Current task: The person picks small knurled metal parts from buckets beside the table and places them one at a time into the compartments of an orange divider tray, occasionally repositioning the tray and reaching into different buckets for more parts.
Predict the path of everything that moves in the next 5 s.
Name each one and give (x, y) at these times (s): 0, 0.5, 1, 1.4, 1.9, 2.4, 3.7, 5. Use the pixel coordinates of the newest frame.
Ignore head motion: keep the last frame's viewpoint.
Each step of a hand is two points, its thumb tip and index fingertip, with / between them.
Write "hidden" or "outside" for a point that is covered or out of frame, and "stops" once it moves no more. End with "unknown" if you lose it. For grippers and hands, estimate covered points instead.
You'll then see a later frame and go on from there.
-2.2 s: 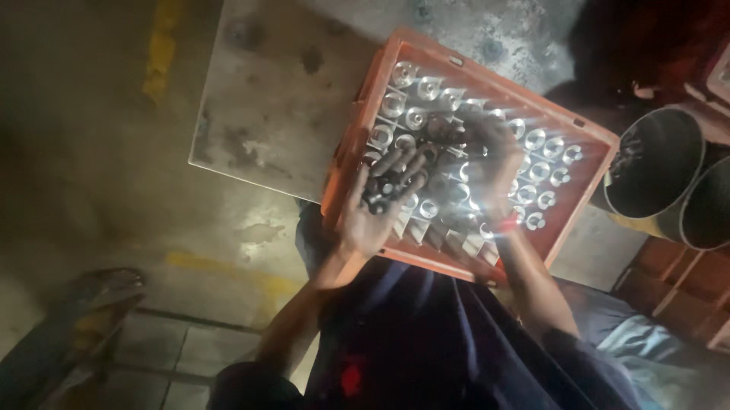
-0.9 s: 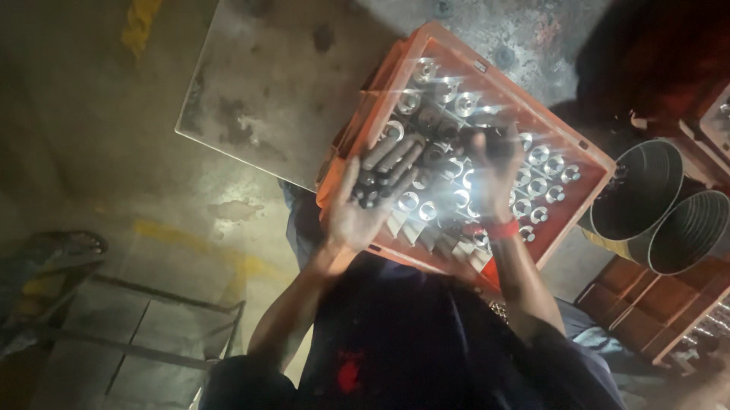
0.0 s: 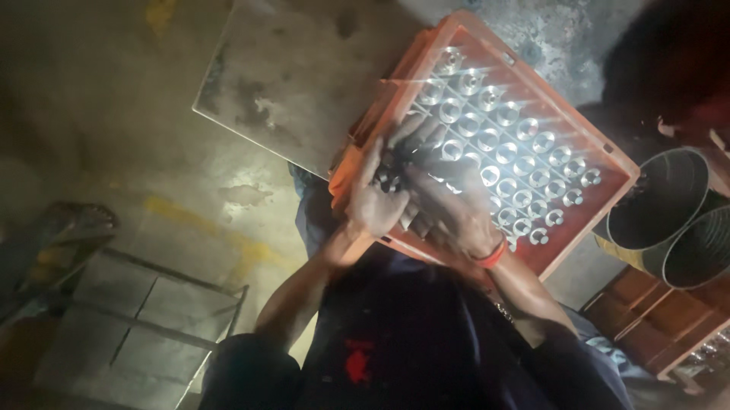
handful of small dark metal parts: (391, 178) (373, 158) (367, 160) (405, 186) (385, 165) (383, 173) (396, 186) (613, 263)
left hand: (372, 148)/(400, 138) (351, 126)/(392, 103) (341, 128)/(382, 103) (391, 156)/(404, 153) (364, 132)/(408, 109) (362, 143)/(402, 121) (377, 152)/(420, 130) (381, 110)/(364, 75)
right hand: (425, 196)/(424, 174) (478, 94)/(486, 76) (463, 97)/(468, 62) (429, 194)/(440, 175) (479, 101)/(484, 81) (461, 140)/(477, 121) (506, 154)/(513, 124) (639, 269)/(646, 247)

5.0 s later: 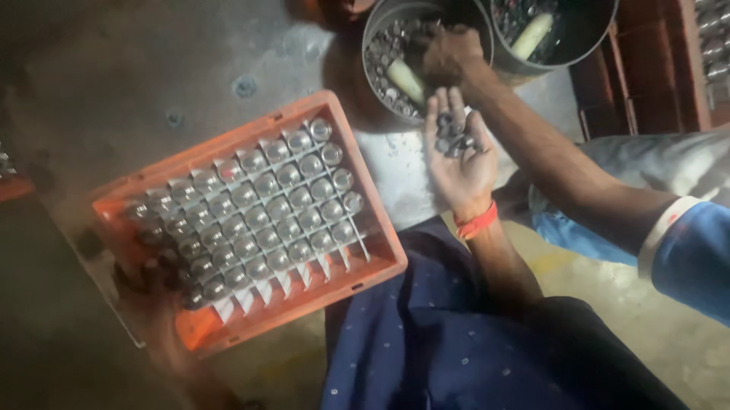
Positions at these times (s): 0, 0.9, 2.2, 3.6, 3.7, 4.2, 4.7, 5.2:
orange divider tray of metal parts: (253, 223) (253, 223) (253, 223) (251, 205) (238, 211) (219, 206) (221, 208) (225, 209)
cream cylindrical mallet tool: (532, 35) (532, 35) (532, 35) outside (497, 48) (257, 212) (210, 183) (175, 185)
left hand: (155, 260)/(131, 250) (156, 257)/(161, 258) (146, 263)/(144, 261) (157, 236)/(148, 237) (142, 241)/(123, 236) (170, 291)/(171, 282) (165, 293)/(166, 281) (174, 298)/(158, 291)
right hand: (478, 115)/(458, 93) (354, 133)/(354, 118) outside outside (469, 54)/(513, 6) (256, 241)/(230, 232) (202, 213)/(193, 183) (177, 204)/(153, 164)

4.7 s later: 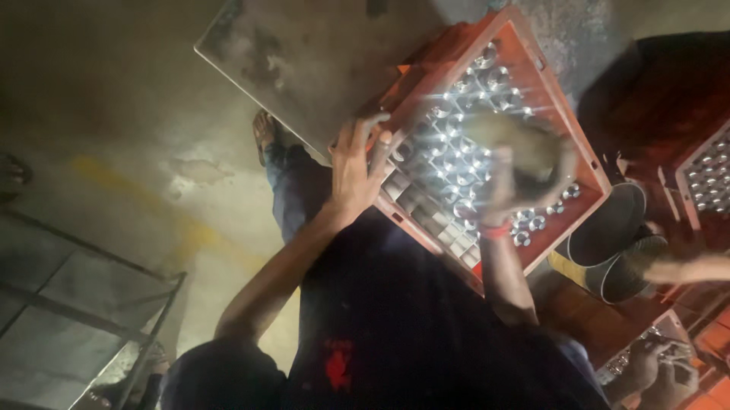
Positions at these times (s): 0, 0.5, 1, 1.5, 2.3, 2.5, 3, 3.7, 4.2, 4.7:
cream cylindrical mallet tool: (511, 137) (508, 109) (488, 92) (536, 84) (450, 166) (479, 185) (504, 188) (506, 134) (589, 129) (538, 171)
left hand: (390, 133)/(381, 117) (379, 140)/(368, 112) (368, 145)/(353, 105) (371, 147)/(362, 107) (371, 146)/(364, 106) (374, 145)/(368, 103) (370, 144)/(366, 105) stops
right hand: (492, 145)/(504, 120) (503, 124)/(549, 100) (470, 103)/(504, 78) (531, 75)/(580, 44) (450, 175)/(472, 161) (452, 194)/(484, 183) (491, 197)/(518, 191) (484, 151)/(523, 136) (566, 143)/(626, 138) (509, 185)/(558, 176)

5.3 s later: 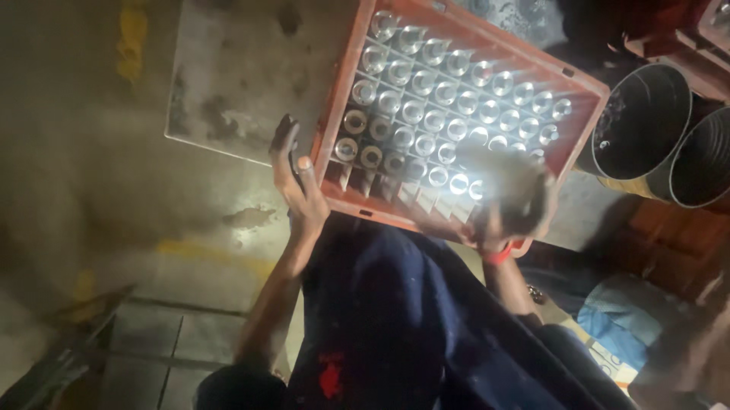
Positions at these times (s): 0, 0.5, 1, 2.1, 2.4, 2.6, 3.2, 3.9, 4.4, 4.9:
cream cylindrical mallet tool: (500, 164) (498, 165) (484, 131) (519, 122) (501, 146) (500, 173) (520, 188) (519, 153) (549, 93) (586, 142)
left hand: (303, 155)/(294, 125) (299, 159)/(288, 126) (300, 157)/(288, 125) (291, 159)/(281, 127) (288, 158)/(277, 127) (286, 157)/(277, 127) (285, 155)/(275, 125) (281, 156)/(272, 126) (276, 158)/(264, 126) (274, 158)/(264, 130)
right hand: (449, 196)/(466, 167) (480, 190)/(516, 167) (473, 150)/(506, 121) (493, 139)/(526, 111) (501, 175)/(530, 151) (489, 194)/(511, 173) (503, 211)/(539, 190) (502, 171)/(531, 147) (530, 122)/(566, 74) (567, 137)/(611, 113)

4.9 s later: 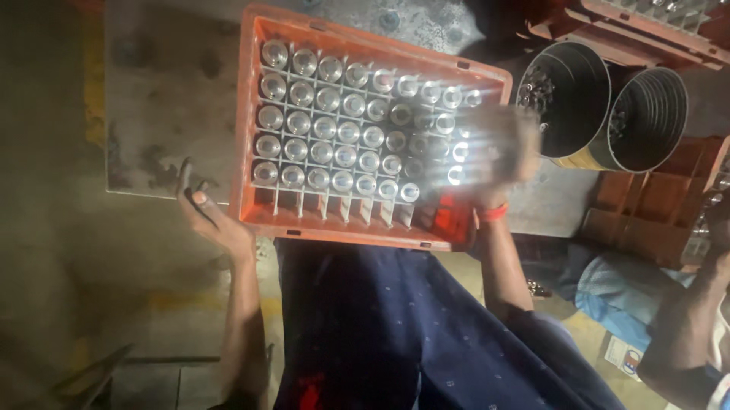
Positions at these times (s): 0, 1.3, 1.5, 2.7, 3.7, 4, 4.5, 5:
cream cylindrical mallet tool: (497, 125) (482, 173) (484, 149) (477, 166) (461, 163) (418, 146) (339, 114) (342, 124)
left hand: (195, 193)/(189, 168) (194, 191)/(190, 166) (191, 192)/(186, 166) (341, 161)/(340, 140) (386, 115)/(394, 102) (397, 174)/(388, 125) (330, 125)/(352, 87) (391, 145)/(402, 120)
right hand: (481, 124)/(510, 94) (472, 186)/(495, 165) (473, 163)/(493, 139) (466, 179)/(480, 156) (464, 161)/(502, 137) (425, 145)/(463, 111) (399, 145)/(388, 130) (410, 152)/(407, 123)

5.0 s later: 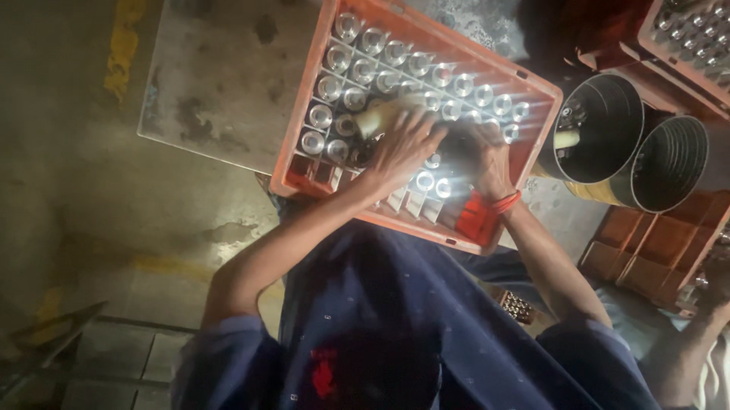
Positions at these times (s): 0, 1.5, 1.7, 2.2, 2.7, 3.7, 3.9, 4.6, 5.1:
orange divider tray of metal parts: (413, 120) (413, 120) (413, 120) (413, 120) (413, 120) (395, 133) (392, 134) (399, 132) (421, 131)
left hand: (429, 145)/(446, 122) (281, 89)/(246, 48) (265, 68)/(250, 39) (268, 50)/(265, 36) (272, 64)/(262, 57) (298, 96)/(288, 78) (294, 94)/(283, 77) (282, 84)/(269, 67) (310, 128)/(287, 108)
right hand: (448, 155)/(452, 126) (440, 262)/(436, 260) (389, 301)/(387, 288) (473, 379)/(479, 375) (396, 287)/(394, 275) (592, 105)/(595, 102) (676, 113)/(679, 117) (655, 126)/(659, 141) (595, 206)/(579, 204)

